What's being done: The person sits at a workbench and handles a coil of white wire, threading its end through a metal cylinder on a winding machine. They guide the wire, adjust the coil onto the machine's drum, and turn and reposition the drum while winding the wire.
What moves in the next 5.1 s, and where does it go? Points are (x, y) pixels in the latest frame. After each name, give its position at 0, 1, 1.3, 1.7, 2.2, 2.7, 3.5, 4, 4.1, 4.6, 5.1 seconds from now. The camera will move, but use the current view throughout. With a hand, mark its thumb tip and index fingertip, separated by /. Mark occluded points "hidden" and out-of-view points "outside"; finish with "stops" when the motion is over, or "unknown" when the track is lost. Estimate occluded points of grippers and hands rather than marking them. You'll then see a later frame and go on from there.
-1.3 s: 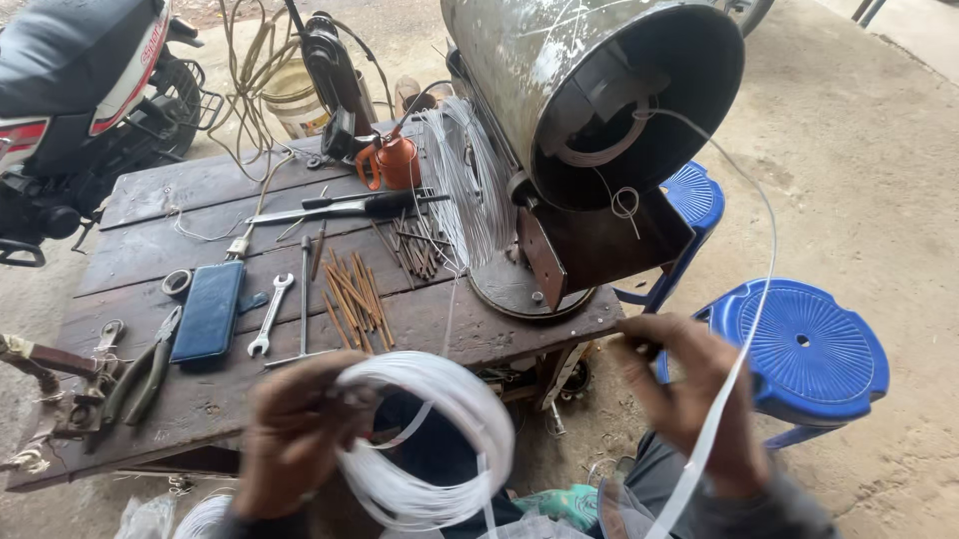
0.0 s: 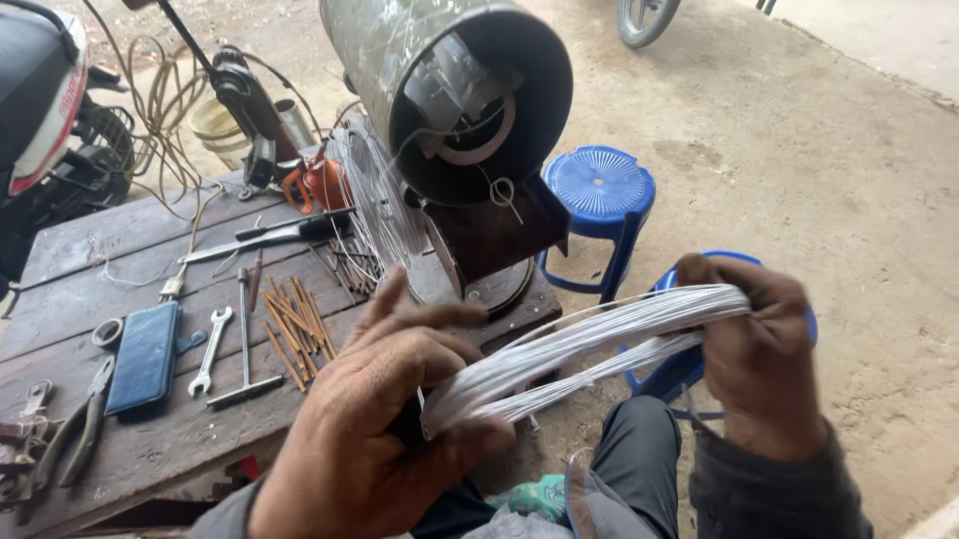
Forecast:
coil of white wire: (584, 356) (491, 105) (491, 172) (488, 220) (520, 219) (512, 208) (508, 262) (559, 311) (562, 313) (560, 280) (501, 251)
left hand: (484, 448)/(462, 402) (90, 26)/(236, 130) (205, 62)/(301, 120) (298, 128)/(369, 180) (275, 132)/(368, 180) (334, 125)/(409, 160) (400, 169)/(454, 214) (574, 214)/(607, 222) (580, 213)/(638, 179) (567, 363)/(626, 209) (497, 319)/(547, 121)
right hand: (690, 268)/(668, 287) (514, 236)/(515, 192) (551, 220)/(558, 205) (784, 212)/(820, 191) (528, 228)/(523, 196) (629, 215)/(622, 202) (619, 340)/(601, 322) (583, 289)/(633, 182) (595, 254)/(616, 181) (567, 206)/(557, 165) (519, 398)/(616, 217)

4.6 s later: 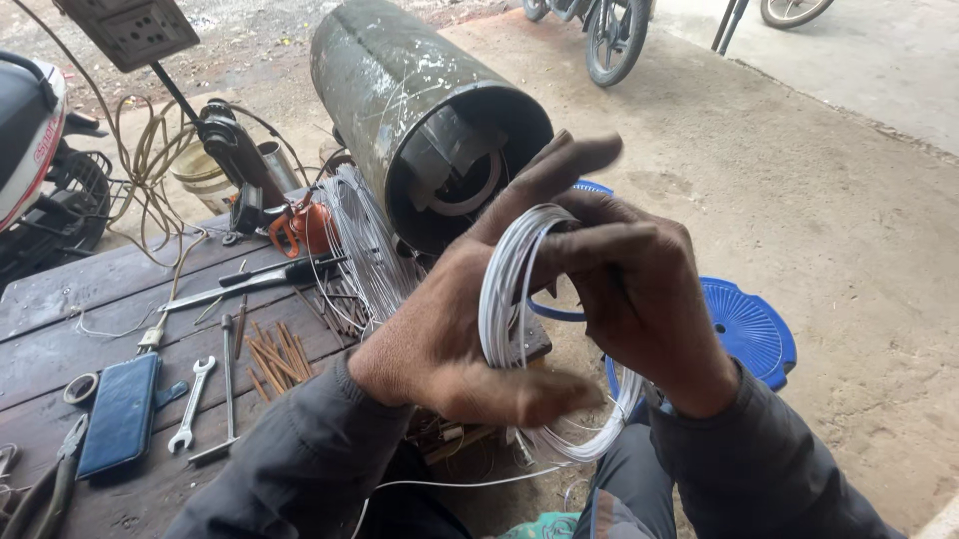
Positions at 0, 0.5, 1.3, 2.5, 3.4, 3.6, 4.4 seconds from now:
coil of white wire: (554, 329) (495, 302) (532, 348) (467, 301) (483, 278) (498, 272) (481, 241)
olive-green metal cylinder on swivel stand: (432, 120) (432, 120) (432, 120) (412, 133) (425, 125) (421, 122) (420, 116)
left hand: (567, 414)/(615, 261) (502, 382)/(537, 183) (450, 224)/(510, 194) (422, 289)/(368, 215) (428, 232)/(407, 179) (433, 227)/(409, 182) (416, 208)/(411, 190)
right hand: (557, 255)/(545, 216) (517, 443)/(604, 263) (547, 308)/(577, 255) (473, 218)/(475, 190) (506, 188)/(518, 156) (516, 169)/(538, 109) (490, 172)/(504, 127)

